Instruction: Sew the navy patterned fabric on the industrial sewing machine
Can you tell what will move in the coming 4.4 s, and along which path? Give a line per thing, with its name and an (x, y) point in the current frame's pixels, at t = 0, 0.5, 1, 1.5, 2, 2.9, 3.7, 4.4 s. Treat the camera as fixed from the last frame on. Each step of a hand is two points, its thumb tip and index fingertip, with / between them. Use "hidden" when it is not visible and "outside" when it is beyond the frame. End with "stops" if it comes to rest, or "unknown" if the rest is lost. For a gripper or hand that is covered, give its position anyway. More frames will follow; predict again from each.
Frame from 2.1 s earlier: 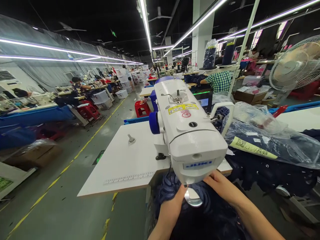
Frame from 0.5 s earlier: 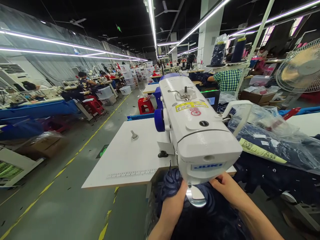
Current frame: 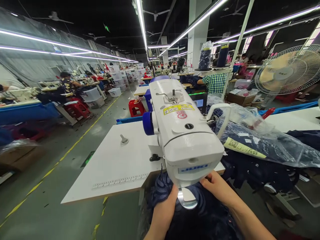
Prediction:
navy patterned fabric: (191, 212) (189, 214) (188, 214) (180, 221) (179, 223) (193, 227) (191, 233) (192, 233)
left hand: (175, 182)/(174, 176) (178, 182)/(177, 177) (176, 182)/(177, 182) (156, 182)/(158, 185) (153, 194)/(157, 185) (163, 197)/(169, 192) (178, 227)/(185, 214) (186, 236)/(185, 239)
right hand: (198, 178)/(195, 175) (198, 177)/(196, 176) (197, 177)/(192, 169) (195, 180)/(190, 178) (195, 180)/(191, 173) (232, 217)/(231, 213) (203, 218)/(200, 220) outside/(192, 238)

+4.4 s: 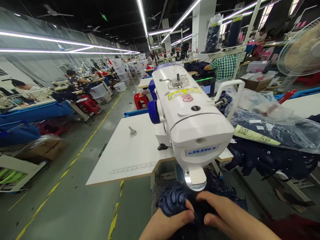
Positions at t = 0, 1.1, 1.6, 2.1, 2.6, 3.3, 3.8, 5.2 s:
navy patterned fabric: (199, 210) (201, 193) (201, 195) (198, 197) stops
left hand: (194, 212)/(193, 215) (188, 168)/(183, 160) (190, 168)/(185, 159) (191, 168)/(189, 162) (190, 169)/(186, 163) (192, 167)/(189, 162) (189, 167)/(187, 161) (184, 168)/(186, 164)

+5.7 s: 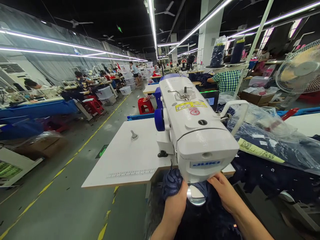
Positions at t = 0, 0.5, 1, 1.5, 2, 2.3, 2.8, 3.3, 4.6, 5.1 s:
navy patterned fabric: (199, 211) (198, 211) (187, 211) (185, 213) (186, 211) (189, 216) (202, 224) (199, 218) (191, 205) (198, 212)
left hand: (185, 178)/(188, 176) (186, 178)/(187, 178) (167, 180)/(168, 180) (160, 182)/(163, 180) (154, 184)/(153, 183) (149, 185)/(147, 183) (187, 209)/(192, 219) (188, 202)/(186, 202) (187, 182)/(186, 177) (190, 180)/(188, 175)
right hand: (207, 176)/(207, 177) (205, 175)/(201, 172) (204, 176)/(199, 167) (203, 176)/(198, 167) (211, 191)/(209, 193) (252, 226)/(248, 231) (201, 228)/(190, 211) (205, 196)/(213, 209) (206, 152)/(206, 160) (203, 177)/(202, 180)

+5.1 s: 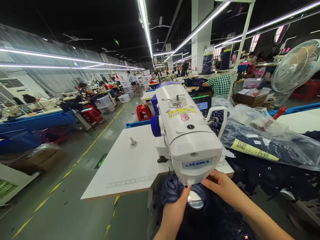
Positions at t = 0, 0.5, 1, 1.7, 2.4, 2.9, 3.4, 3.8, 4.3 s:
left hand: (189, 183)/(187, 178) (190, 183)/(186, 175) (190, 184)/(187, 177) (188, 181)/(190, 176) (190, 181)/(189, 178) (189, 181)/(187, 176) (184, 179)/(184, 174) (186, 181)/(187, 179) (186, 178)/(185, 170)
right hand: (201, 179)/(201, 182) (208, 185)/(208, 189) (206, 187)/(203, 184) (202, 186)/(193, 181) (198, 180)/(193, 177) (199, 178)/(197, 178) (202, 177)/(201, 176) stops

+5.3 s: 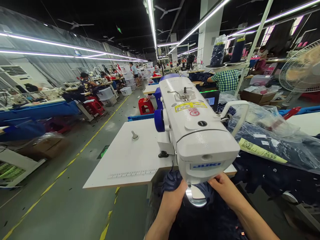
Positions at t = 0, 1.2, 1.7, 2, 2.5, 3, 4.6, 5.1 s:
navy patterned fabric: (198, 213) (194, 213) (189, 213) (194, 214) (199, 213) (204, 221) (202, 214) (192, 204)
left hand: (191, 178)/(195, 179) (188, 177)/(190, 185) (173, 180)/(178, 185) (177, 185)/(176, 186) (179, 188)/(178, 186) (172, 186)/(182, 198) (192, 182)/(191, 172) (193, 188)/(189, 177)
right hand: (205, 176)/(206, 177) (204, 177)/(200, 170) (203, 178)/(198, 174) (202, 177)/(200, 176) (208, 180)/(208, 181) (249, 227)/(243, 226) (208, 156)/(206, 160) unknown

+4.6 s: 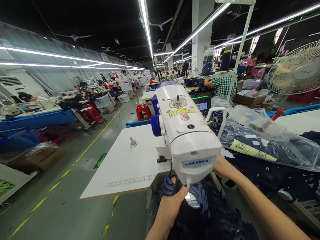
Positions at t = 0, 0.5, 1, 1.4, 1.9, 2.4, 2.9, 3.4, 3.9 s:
navy patterned fabric: (199, 213) (190, 204) (194, 205) (199, 211) (196, 214) stops
left hand: (189, 183)/(187, 174) (190, 189)/(186, 179) (190, 186)/(188, 177) (188, 181)/(184, 172) (188, 183)/(186, 178) (189, 181)/(186, 176) (188, 177)/(187, 170) (186, 179)/(184, 171) (183, 174)/(181, 165)

